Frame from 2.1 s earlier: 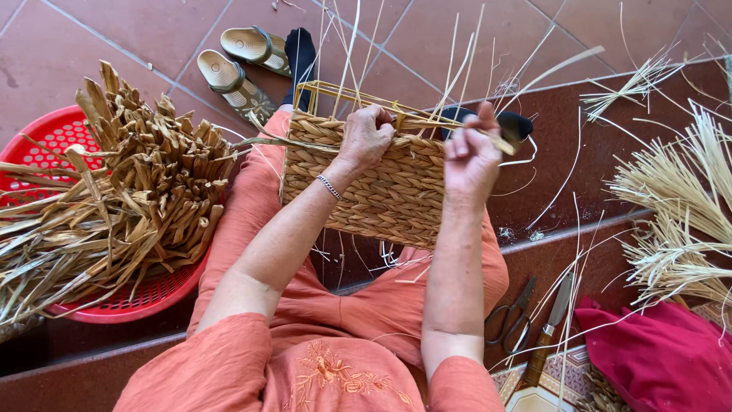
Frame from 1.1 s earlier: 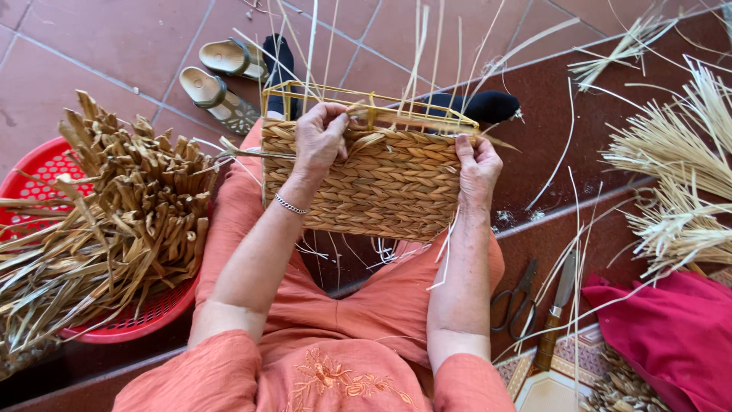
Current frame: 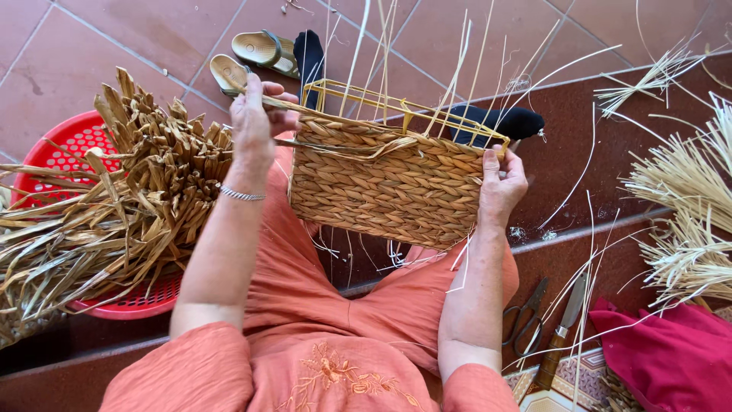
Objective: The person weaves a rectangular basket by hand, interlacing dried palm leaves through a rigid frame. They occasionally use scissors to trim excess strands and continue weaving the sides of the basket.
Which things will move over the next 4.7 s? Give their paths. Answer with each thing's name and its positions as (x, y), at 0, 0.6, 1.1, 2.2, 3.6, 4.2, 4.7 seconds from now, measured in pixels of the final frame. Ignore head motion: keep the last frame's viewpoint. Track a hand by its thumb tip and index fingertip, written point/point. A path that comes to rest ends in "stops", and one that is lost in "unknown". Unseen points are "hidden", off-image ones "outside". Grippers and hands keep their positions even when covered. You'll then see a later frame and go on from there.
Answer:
rectangular woven basket with yellow wire frame: (391, 174) (382, 174) (386, 173) (382, 177) (375, 168) (372, 171) (364, 148)
long dried palm leaf strand: (309, 114) (325, 120) (335, 62) (310, 94) (337, 44) (313, 88) (243, 101)
left hand: (258, 78)/(280, 91) (347, 134)/(344, 129) (359, 136)/(371, 124) (347, 129)/(349, 101) (365, 87)/(366, 79) (321, 111)/(323, 82) (209, 111)/(200, 89)
right hand: (489, 147)/(504, 140) (401, 135)/(392, 117) (388, 120)/(386, 112) (380, 122)/(378, 120) (373, 109)/(364, 98) (361, 113)/(357, 110) (363, 92)/(365, 89)

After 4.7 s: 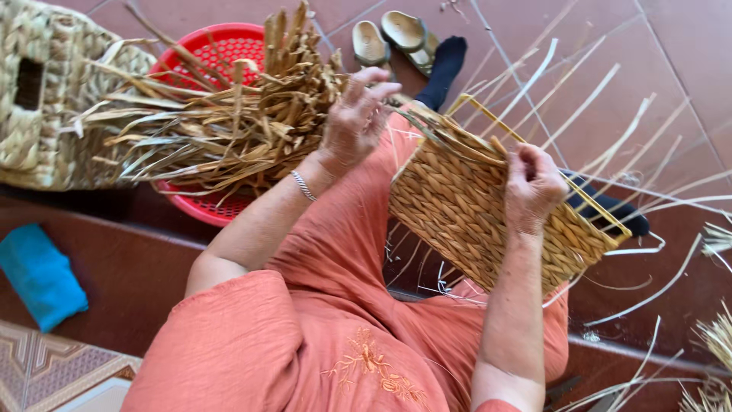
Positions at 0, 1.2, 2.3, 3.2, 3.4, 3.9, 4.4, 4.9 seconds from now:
rectangular woven basket with yellow wire frame: (498, 206) (489, 199) (487, 221) (484, 219) stops
long dried palm leaf strand: (417, 114) (414, 99) (436, 138) (497, 84) (516, 95) (503, 73) (494, 90) (505, 83)
left hand: (380, 107)/(388, 88) (482, 115)/(483, 108) (474, 172)/(484, 163) (479, 145)/(485, 144) (507, 133)/(507, 118) (497, 122)/(499, 120) (482, 110)/(479, 111) (503, 117)/(492, 132)
right hand: (515, 150)/(519, 148) (504, 148)/(509, 145) (510, 164)/(520, 162) (499, 157)/(502, 154) stops

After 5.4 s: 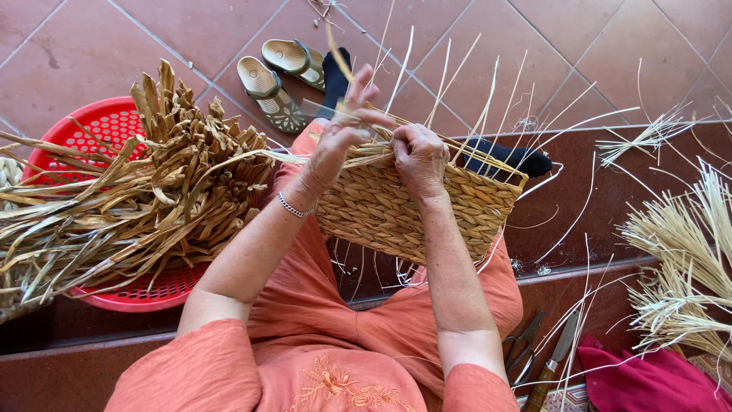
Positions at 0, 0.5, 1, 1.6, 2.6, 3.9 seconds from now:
long dried palm leaf strand: (349, 80) (325, 138) (331, 129) (324, 121) (260, 90) (280, 110)
left hand: (363, 139)/(385, 108) (344, 135)/(343, 134) (338, 162)/(341, 147) (368, 134)/(371, 132) (340, 129)/(347, 96) (315, 141)/(308, 122)
right hand: (395, 137)/(396, 137) (396, 134)/(399, 137) (385, 128)/(379, 126) (390, 134)/(389, 134) (374, 135)/(373, 133) (367, 116)/(366, 116)

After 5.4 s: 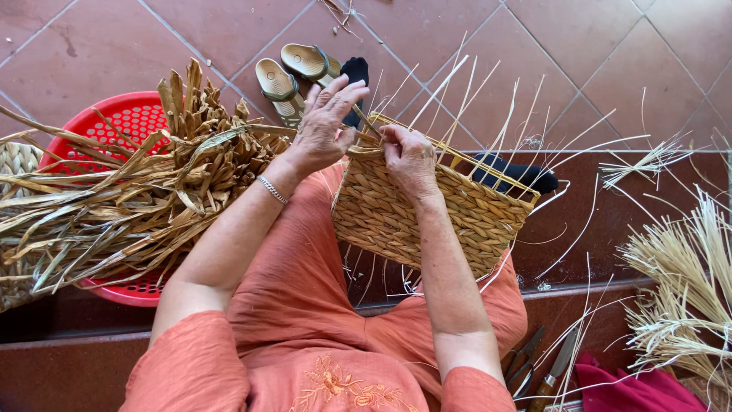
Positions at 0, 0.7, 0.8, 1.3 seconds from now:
left hand: (355, 130)/(368, 98) (348, 146)/(345, 126) (348, 158)/(347, 137) (352, 129)/(359, 123)

